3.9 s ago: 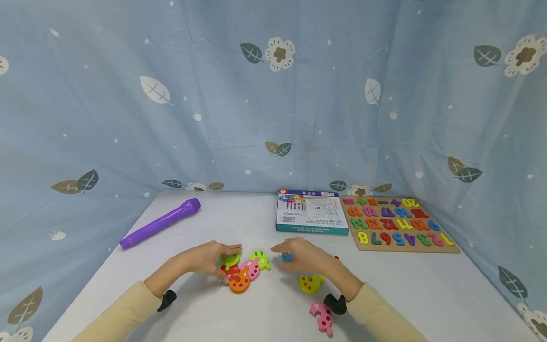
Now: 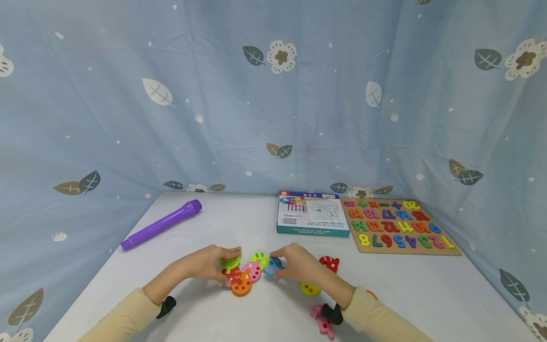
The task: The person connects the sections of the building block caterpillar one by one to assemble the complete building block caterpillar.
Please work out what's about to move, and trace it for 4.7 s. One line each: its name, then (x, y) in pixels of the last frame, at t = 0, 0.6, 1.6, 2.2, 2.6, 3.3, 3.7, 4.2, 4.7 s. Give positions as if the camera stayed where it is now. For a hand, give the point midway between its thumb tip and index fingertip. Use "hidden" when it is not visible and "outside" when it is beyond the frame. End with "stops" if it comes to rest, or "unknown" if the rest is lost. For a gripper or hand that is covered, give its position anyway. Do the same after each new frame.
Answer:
right hand: (269, 270) (268, 273) (272, 274) (284, 271) (290, 275) (305, 278) (313, 288) (320, 296) (311, 289)

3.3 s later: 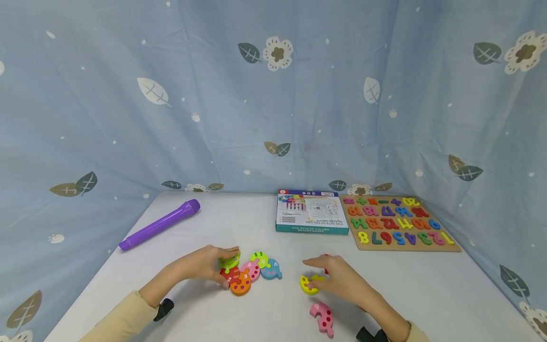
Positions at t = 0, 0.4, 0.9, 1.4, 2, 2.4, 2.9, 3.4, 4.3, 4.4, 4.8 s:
yellow caterpillar segment: (310, 284) (310, 284) (310, 284) (309, 283) (311, 282) (307, 280) (295, 277) (286, 273) (282, 272) stops
right hand: (304, 277) (312, 287) (319, 295) (310, 288) (303, 287) (302, 284) (291, 280) (282, 276) (278, 277) stops

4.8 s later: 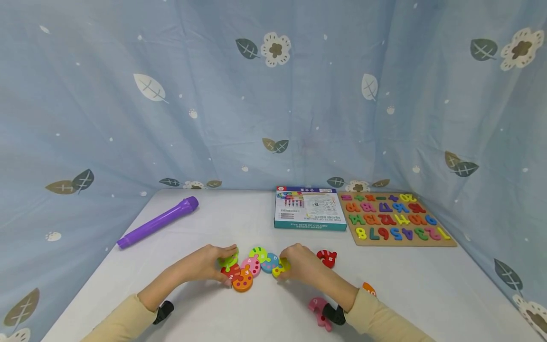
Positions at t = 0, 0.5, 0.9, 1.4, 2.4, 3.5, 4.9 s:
red caterpillar segment: (327, 258) (327, 258) (327, 258) (327, 258) (326, 259) (310, 259) (289, 258)
right hand: (276, 274) (276, 275) (286, 271) (304, 268) (322, 265) (306, 265) (285, 263)

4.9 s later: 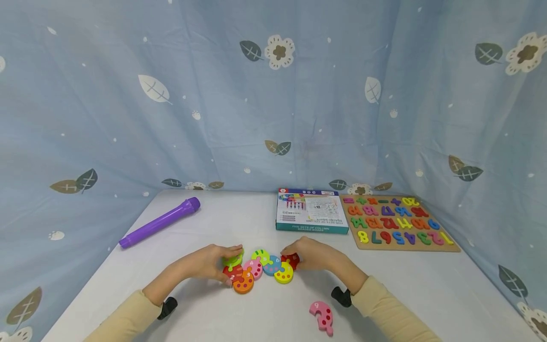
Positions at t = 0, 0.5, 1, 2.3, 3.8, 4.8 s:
pink caterpillar segment: (323, 315) (323, 315) (323, 315) (323, 315) (318, 301) (311, 259)
right hand: (286, 265) (286, 266) (293, 264) (314, 314) (312, 310) (307, 266)

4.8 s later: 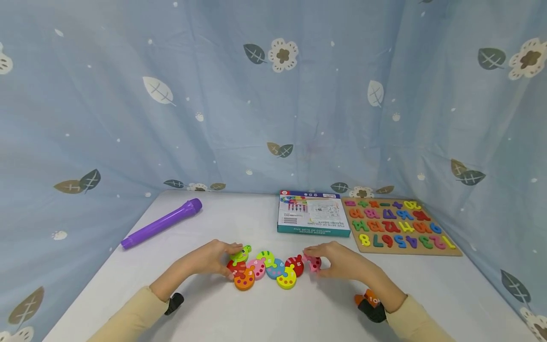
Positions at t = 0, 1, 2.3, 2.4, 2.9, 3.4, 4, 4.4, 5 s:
pink caterpillar segment: (313, 261) (304, 254) stops
orange caterpillar tail segment: (368, 299) (368, 299) (368, 299) (368, 299) (368, 299) (368, 299) (368, 301) (366, 301) (350, 292)
right hand: (308, 268) (300, 259) (300, 265) (301, 265) (317, 270) (346, 294) (365, 310) (363, 310) (347, 299)

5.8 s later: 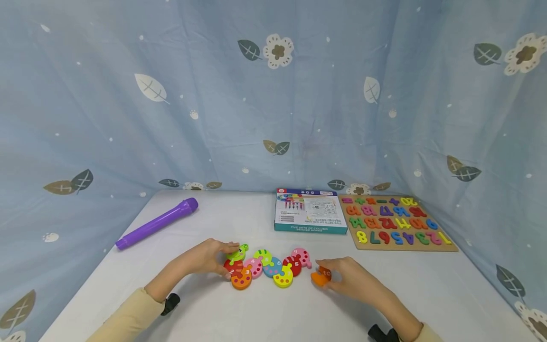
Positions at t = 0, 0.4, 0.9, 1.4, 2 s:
orange caterpillar tail segment: (321, 276) (316, 272) (312, 267) stops
right hand: (318, 279) (313, 275) (310, 270) stops

